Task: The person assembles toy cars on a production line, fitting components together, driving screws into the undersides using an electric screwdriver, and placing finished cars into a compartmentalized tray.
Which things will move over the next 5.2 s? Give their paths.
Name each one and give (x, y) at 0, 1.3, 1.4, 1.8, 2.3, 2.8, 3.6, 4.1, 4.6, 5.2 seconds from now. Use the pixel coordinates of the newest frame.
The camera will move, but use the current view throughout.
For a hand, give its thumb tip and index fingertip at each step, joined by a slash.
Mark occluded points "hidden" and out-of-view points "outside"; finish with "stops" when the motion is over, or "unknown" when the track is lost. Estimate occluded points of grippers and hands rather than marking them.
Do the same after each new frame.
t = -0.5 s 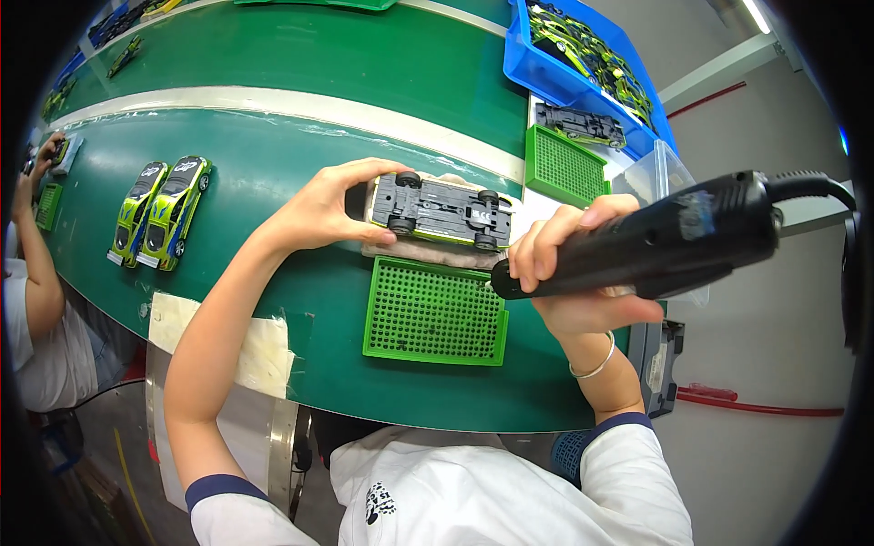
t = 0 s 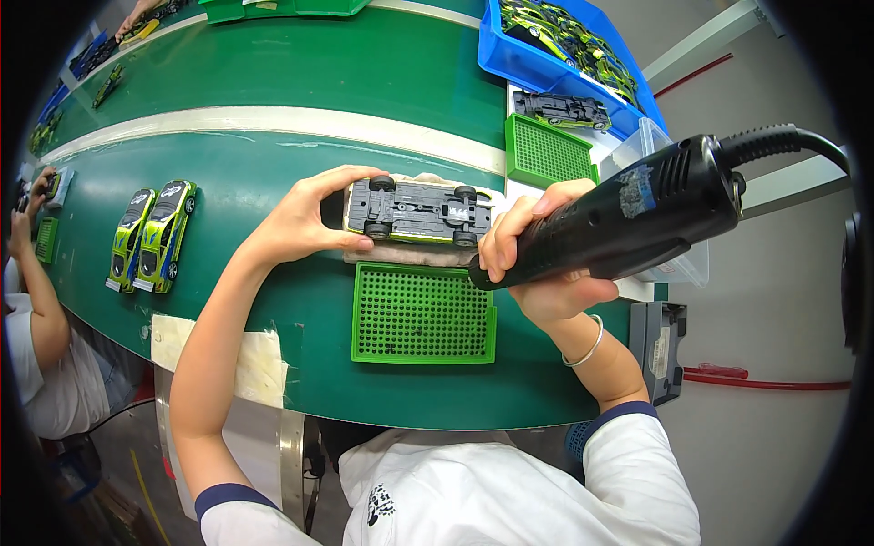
black electric screwdriver: (615, 216) (625, 119) (679, 139) (763, 200) (754, 182) (763, 199) (757, 180) (762, 200) (748, 209) (657, 303)
lime green toy car: (419, 213) (414, 212) (413, 212) (180, 85) (208, 123) (346, 91) (420, 61) (122, 139) (166, 207) (201, 233)
left hand: (372, 249)/(385, 179) (369, 248)/(380, 177) (374, 245)/(379, 171) (178, 121)/(185, 54) (240, 112)/(263, 31) (322, 109)/(343, 51) (392, 84)/(404, 25) (114, 161)/(105, 108) (167, 233)/(114, 175) (223, 253)/(152, 229)
right hand: (633, 310)/(538, 203) (670, 199)/(558, 107) (735, 245)/(630, 86) unknown

